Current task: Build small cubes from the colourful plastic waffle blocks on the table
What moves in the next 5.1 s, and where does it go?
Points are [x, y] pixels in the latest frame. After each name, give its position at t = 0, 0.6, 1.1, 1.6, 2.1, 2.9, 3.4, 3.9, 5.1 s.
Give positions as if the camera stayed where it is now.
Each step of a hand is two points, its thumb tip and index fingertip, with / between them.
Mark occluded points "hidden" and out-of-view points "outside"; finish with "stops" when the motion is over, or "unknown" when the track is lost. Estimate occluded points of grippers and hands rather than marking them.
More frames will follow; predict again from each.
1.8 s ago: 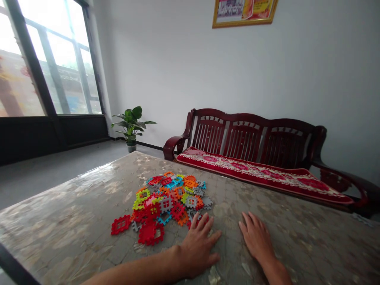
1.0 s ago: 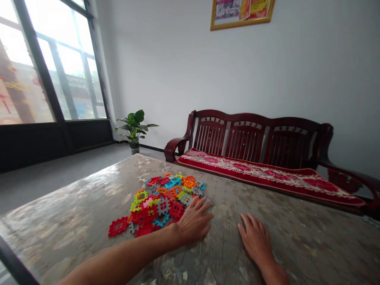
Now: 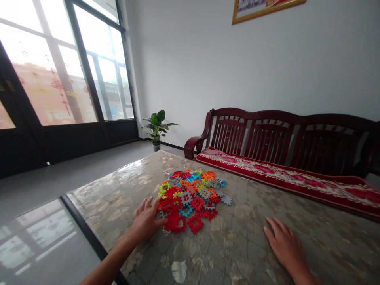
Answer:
pile of colourful waffle blocks: [190, 198] [191, 197] [190, 198] [189, 198] [190, 199] [206, 209] [213, 212] [222, 214] [212, 221]
left hand: [163, 219]/[161, 198] [167, 208]/[170, 205] [188, 183]/[186, 175] [172, 167]/[173, 166] [183, 174]/[185, 172] [199, 185]/[201, 180] [209, 172]/[208, 170] [231, 181]/[230, 178] [187, 185]/[188, 182]
right hand: [268, 228]/[268, 220] [268, 229]/[268, 221] [268, 229]/[268, 222] [268, 231]/[267, 222] [267, 231]/[266, 221] [270, 227]/[266, 219] [270, 227]/[266, 219] [270, 226]/[265, 218] [268, 220]/[265, 209]

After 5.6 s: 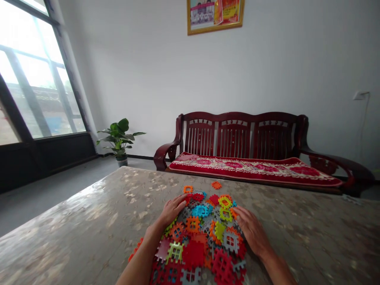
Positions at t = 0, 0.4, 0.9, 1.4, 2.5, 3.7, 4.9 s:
pile of colourful waffle blocks: [199, 235] [216, 235] [218, 233] [219, 233] [219, 221] [222, 239] [229, 231]
left hand: [184, 202]/[188, 196] [204, 199]/[205, 194] [176, 198]/[179, 193] [181, 212]/[177, 201] [220, 183]/[220, 181] outside [231, 220]/[231, 220]
right hand: [238, 217]/[232, 210] [242, 214]/[236, 211] [258, 210]/[249, 210] [255, 210]/[247, 210] [255, 209]/[249, 209] [260, 209]/[253, 207] [260, 211]/[254, 210]

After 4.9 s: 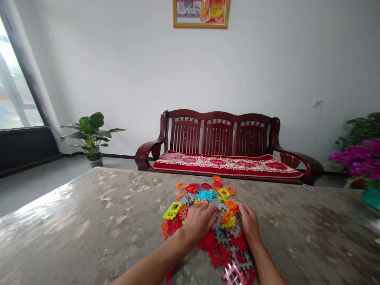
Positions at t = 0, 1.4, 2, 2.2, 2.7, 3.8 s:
pile of colourful waffle blocks: [213, 226] [208, 219] [210, 221] [209, 224] [206, 222] [206, 218]
right hand: [240, 204]/[235, 203] [216, 183]/[214, 188] [231, 185]/[228, 187] [227, 191]/[225, 192] [240, 205]/[235, 203] [254, 214]/[249, 209]

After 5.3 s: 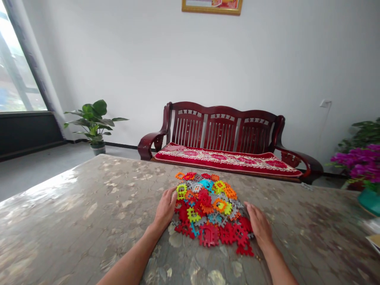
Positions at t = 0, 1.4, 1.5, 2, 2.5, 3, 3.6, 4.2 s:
grey waffle block: [237, 205] [237, 204] [237, 204] [245, 201] [248, 203] [248, 202] [247, 190] [247, 189]
right hand: [250, 206]/[243, 204] [241, 208]/[237, 204] [242, 207]/[238, 204] [249, 204]/[247, 199] [255, 205]/[256, 198] [249, 206]/[249, 201] [246, 192]/[249, 190] [248, 190]/[250, 189]

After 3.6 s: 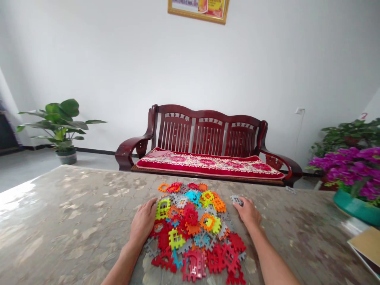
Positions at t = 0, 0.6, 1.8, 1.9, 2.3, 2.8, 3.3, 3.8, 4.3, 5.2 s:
grey waffle block: hidden hidden [232, 204] [241, 210] [243, 215] [246, 211] [239, 194] [235, 196] stops
right hand: [235, 202]/[238, 199] [237, 200]/[239, 198] [237, 208]/[232, 207] [247, 210]/[239, 206] [249, 218]/[244, 206] [246, 213]/[248, 200] [239, 195]/[247, 187] [234, 198]/[242, 190] [236, 200]/[243, 193] [213, 214]/[211, 212]

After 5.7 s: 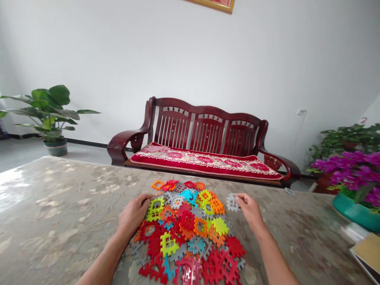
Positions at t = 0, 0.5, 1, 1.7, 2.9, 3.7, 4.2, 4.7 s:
grey waffle block: [233, 203] [239, 214] [242, 212] [246, 208] [235, 196] stops
right hand: [236, 198]/[233, 198] [239, 212]/[243, 205] [247, 218]/[248, 208] [247, 210]/[252, 199] [234, 199]/[243, 188] [203, 213]/[197, 207] [203, 209]/[199, 211] [200, 212]/[196, 213]

